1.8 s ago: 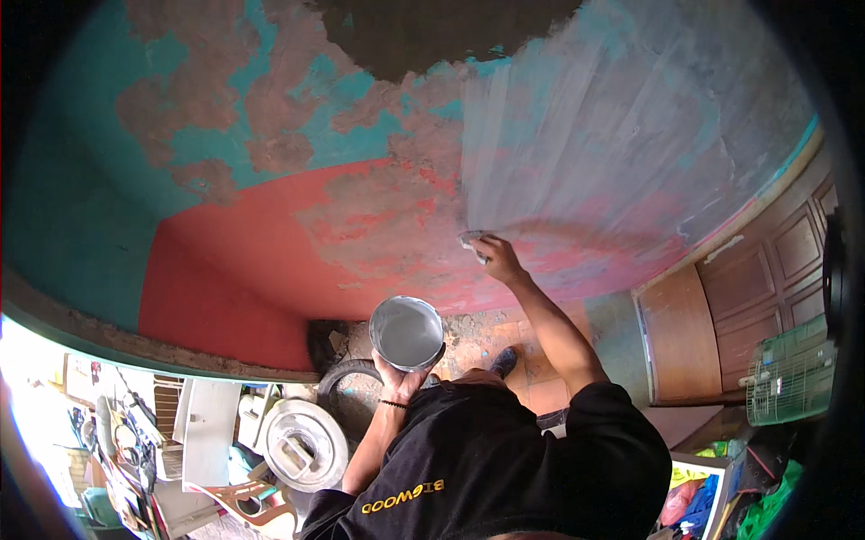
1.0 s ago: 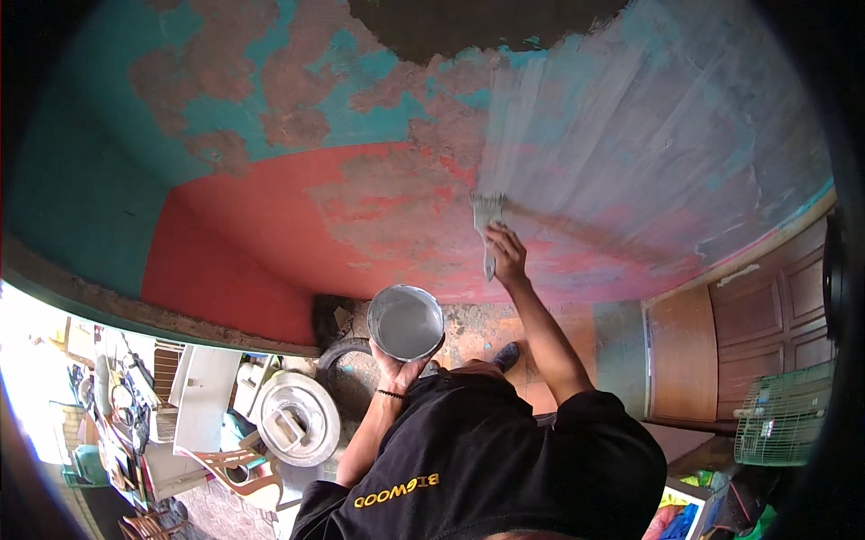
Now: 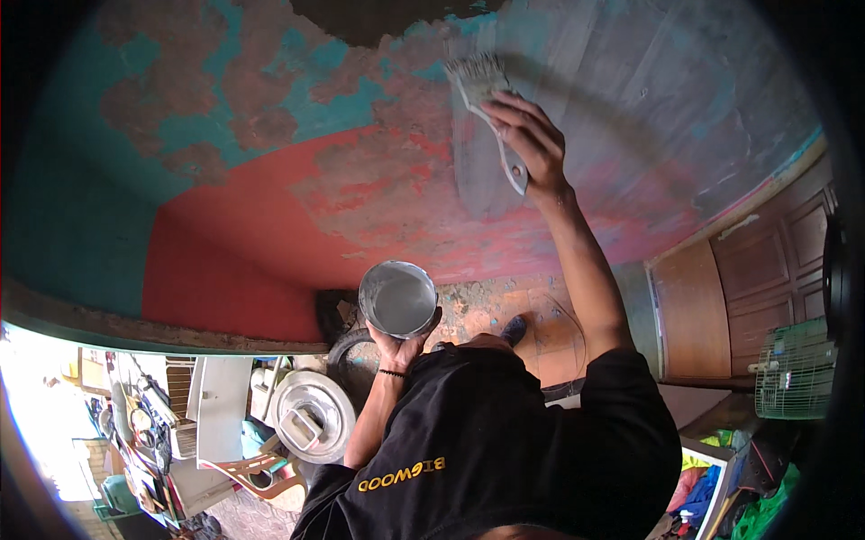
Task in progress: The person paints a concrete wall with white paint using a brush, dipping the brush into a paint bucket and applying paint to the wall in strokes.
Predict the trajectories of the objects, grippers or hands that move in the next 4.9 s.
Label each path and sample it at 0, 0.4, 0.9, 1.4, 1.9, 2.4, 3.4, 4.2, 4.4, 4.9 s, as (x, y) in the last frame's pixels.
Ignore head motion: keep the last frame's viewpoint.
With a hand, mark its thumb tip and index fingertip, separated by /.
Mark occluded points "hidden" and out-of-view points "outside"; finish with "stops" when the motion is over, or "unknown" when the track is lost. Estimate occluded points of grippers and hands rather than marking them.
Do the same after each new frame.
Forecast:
small round paint bucket: (397, 300) (392, 303) (383, 317) (375, 315) (373, 311) (369, 305) (375, 311) (357, 347) (359, 346) (376, 319)
wide white paintbrush: (489, 111) (466, 197) (459, 247) (469, 180) (458, 130) (462, 82) (455, 136) (457, 252) (466, 243) (476, 170)
left hand: (368, 306)/(403, 285) (361, 310)/(394, 288) (346, 330)/(384, 306) (342, 327)/(381, 300) (340, 318)/(375, 293) (340, 317)/(376, 290) (347, 323)/(381, 298) (339, 338)/(360, 319) (340, 348)/(362, 330) (351, 324)/(382, 302)
right hand: (496, 136)/(490, 126) (470, 212)/(467, 207) (464, 248)/(455, 239) (482, 188)/(472, 180) (460, 151)/(457, 144) (463, 110)/(466, 107) (460, 148)/(464, 149) (457, 254)/(451, 249) (468, 250)/(461, 242) (481, 179)/(482, 180)

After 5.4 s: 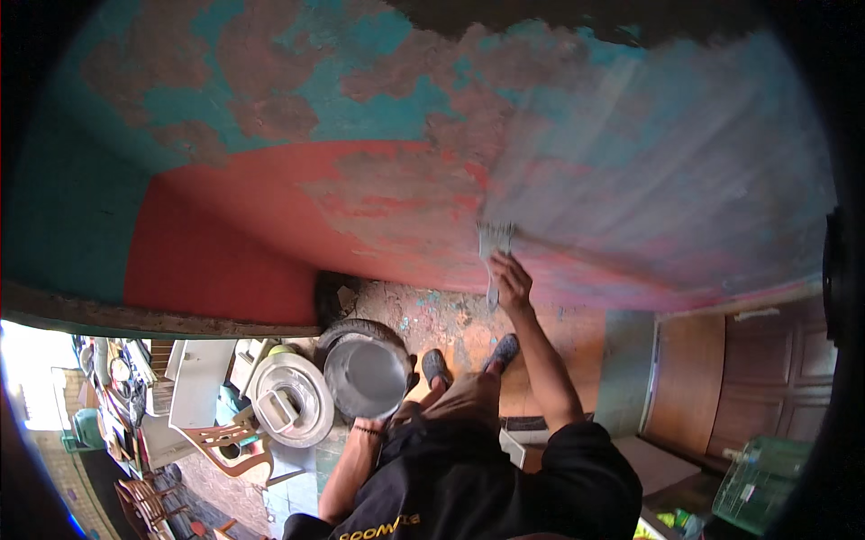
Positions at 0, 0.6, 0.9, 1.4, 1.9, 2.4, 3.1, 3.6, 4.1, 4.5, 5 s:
small round paint bucket: (365, 377) (355, 380) (372, 363) (381, 364) (385, 367) (449, 341) (466, 349) (531, 380) (545, 422) (549, 441) (561, 452)
wide white paintbrush: (495, 254) (488, 271) (536, 248) (531, 257) (512, 286) (576, 319) (603, 393) (619, 426) (608, 477) (593, 474) (597, 481)
left hand: (352, 366)/(374, 350) (354, 370)/(374, 356) (367, 354)/(392, 341) (371, 352)/(398, 336) (383, 350)/(413, 336) (415, 327)/(456, 320) (434, 331)/(479, 333) (500, 361)/(537, 358) (510, 411)/(551, 404) (520, 428)/(556, 422) (533, 443)/(569, 432)
right hand: (495, 269)/(491, 262) (494, 280)/(488, 269) (541, 254)/(541, 252) (532, 274)/(530, 269) (515, 289)/(513, 282) (573, 321)/(580, 316) (597, 397)/(624, 402) (612, 429)/(628, 429) (605, 479)/(615, 474) (583, 481)/(594, 471) (587, 486)/(597, 480)

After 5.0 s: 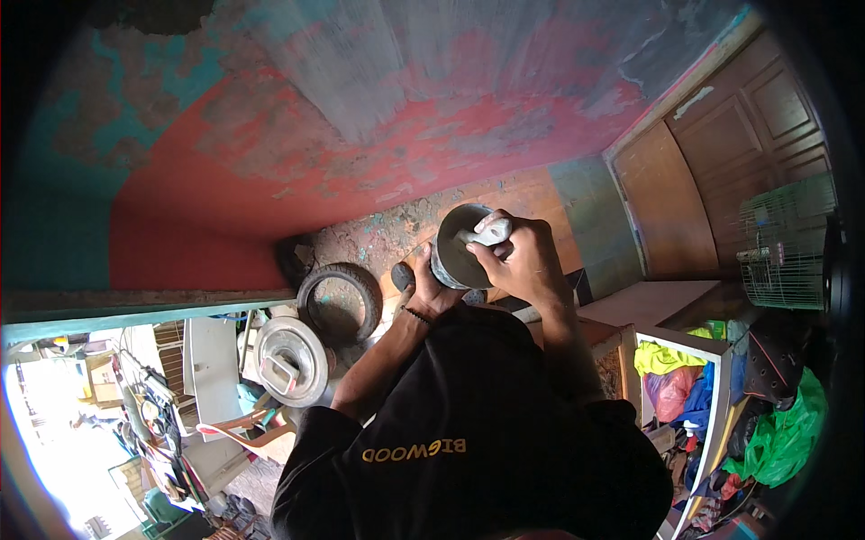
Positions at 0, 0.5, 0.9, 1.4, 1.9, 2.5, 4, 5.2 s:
small round paint bucket: (468, 247) (471, 247) (443, 253) (390, 256) (393, 257) (462, 229) (488, 176) (546, 174)
wide white paintbrush: (485, 234) (500, 229) (450, 237) (363, 246) (380, 235) (493, 184) (524, 127) (585, 123)
left hand: (421, 241)/(468, 227) (421, 241)/(464, 233) (399, 247)/(429, 237) (347, 257)/(378, 239) (347, 258)/(384, 242) (417, 224)/(450, 211) (448, 175)/(474, 166) (515, 173)/(530, 162)
right hand: (475, 244)/(486, 234) (498, 227)/(506, 214) (441, 239)/(452, 221) (361, 245)/(370, 230) (376, 235)/(387, 224) (485, 192)/(494, 184) (539, 110)/(544, 106) (589, 111)/(590, 105)

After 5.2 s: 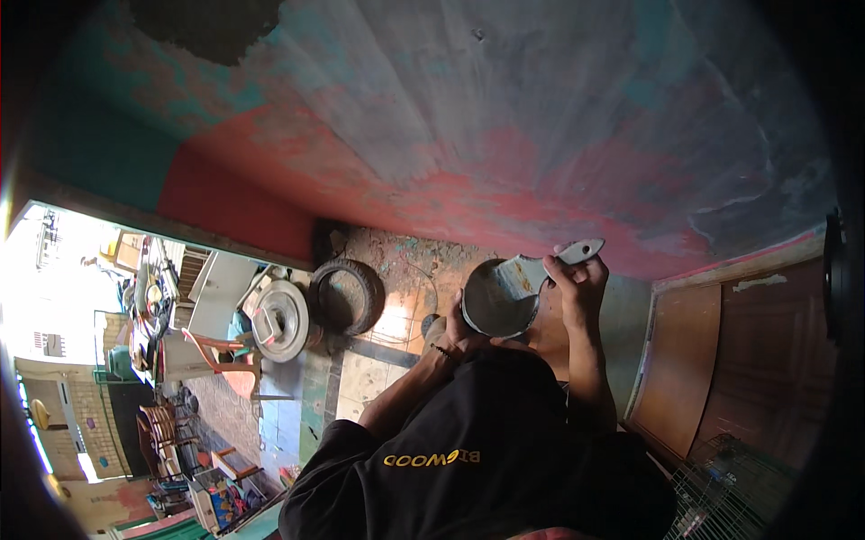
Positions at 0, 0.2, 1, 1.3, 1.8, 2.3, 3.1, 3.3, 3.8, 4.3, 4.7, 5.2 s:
small round paint bucket: (499, 298) (493, 295) (459, 289) (454, 291) (449, 291) (449, 291) (457, 297) (459, 296) (457, 296) (454, 285) (427, 273) (420, 255)
wide white paintbrush: (535, 271) (528, 270) (489, 285) (480, 289) (477, 289) (479, 288) (494, 288) (497, 291) (500, 290) (494, 264) (502, 232) (476, 211)
left hand: (459, 284)/(494, 278) (451, 287)/(486, 277) (426, 279)/(453, 277) (420, 278)/(447, 278) (416, 277)/(445, 277) (417, 280)/(448, 279) (428, 287)/(456, 284) (428, 288)/(459, 284) (430, 283)/(459, 280) (431, 269)/(456, 268) (420, 254)/(440, 257) (414, 247)/(429, 245)
right hand: (548, 260)/(559, 252) (535, 261)/(546, 252) (510, 277)/(514, 274) (504, 283)/(504, 281) (503, 285)/(499, 284) (502, 285)/(498, 284) (518, 283)/(512, 283) (522, 285)/(517, 286) (524, 287)/(519, 286) (512, 276)/(510, 271) (510, 253)/(512, 247) (474, 225)/(473, 224)

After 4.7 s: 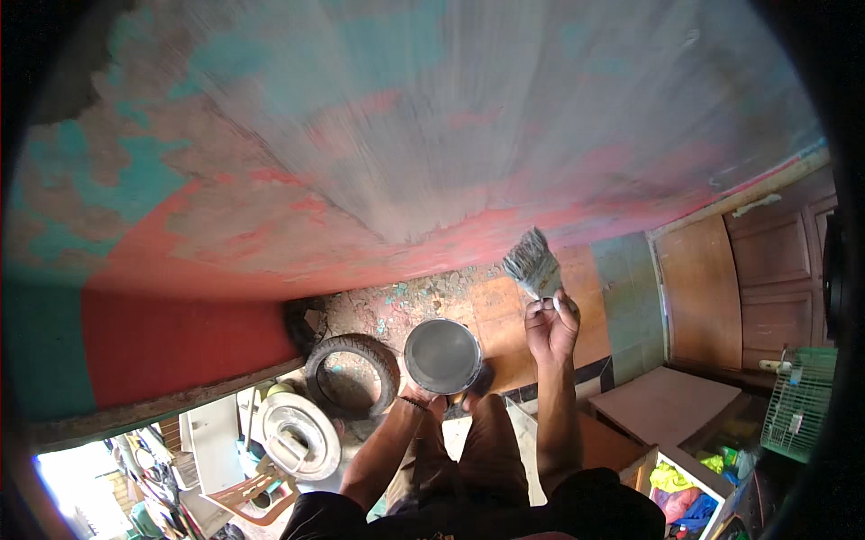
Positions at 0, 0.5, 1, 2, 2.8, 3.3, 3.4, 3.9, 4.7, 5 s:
small round paint bucket: (442, 356) (408, 318) (404, 298) (395, 307) (393, 302) stops
wide white paintbrush: (538, 271) (477, 250) (447, 255) (446, 264) (444, 260) (454, 262) (464, 245) (478, 236) (471, 260) (493, 228)
left hand: (422, 335)/(449, 327) (397, 311)/(413, 300) (386, 306)/(406, 291) (377, 317)/(395, 299) (377, 314)/(392, 296) (378, 311)/(396, 294) stops
right hand: (561, 298)/(560, 288) (480, 268)/(482, 270) (449, 267)/(452, 269) (450, 265)/(445, 262) (445, 269)/(442, 270) (460, 262)/(456, 261) (468, 248)/(467, 247) (485, 237)/(478, 240) (472, 266)/(465, 260) (495, 234)/(493, 227)

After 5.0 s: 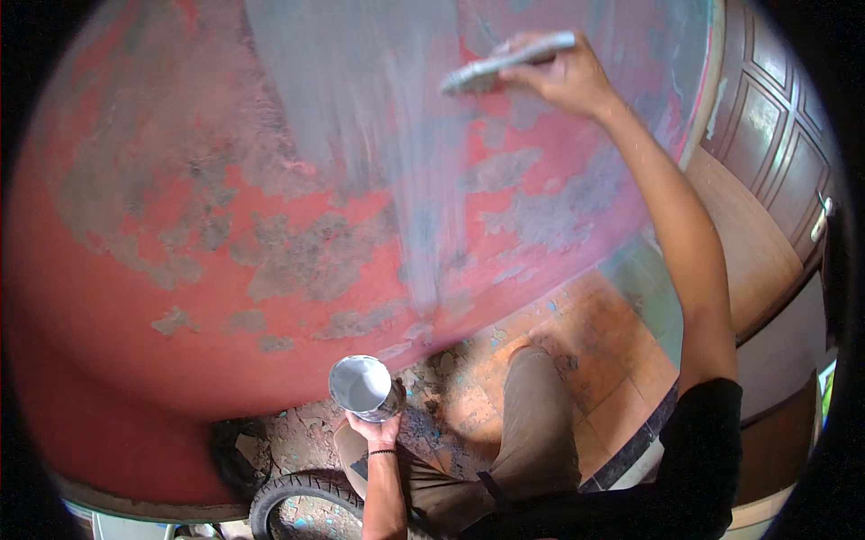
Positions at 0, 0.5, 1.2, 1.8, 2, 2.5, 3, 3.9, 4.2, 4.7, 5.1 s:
small round paint bucket: (364, 386) (368, 386) (369, 387) (386, 393) (379, 396) (367, 400) (376, 394) (359, 398) stops
wide white paintbrush: (503, 63) (494, 81) (468, 270) (380, 102) (379, 187) (423, 317) (394, 174) (406, 332) (392, 281) (354, 135) (389, 312)
right hand: (510, 75)/(502, 63) (507, 104)/(498, 91) (482, 276)/(464, 273) (378, 100)/(366, 92) (388, 209)/(379, 208) (434, 324)/(426, 323) (405, 173)/(395, 170) (416, 335)/(406, 331) (401, 279)/(392, 274) (372, 151)/(354, 146) (396, 306)/(387, 306)

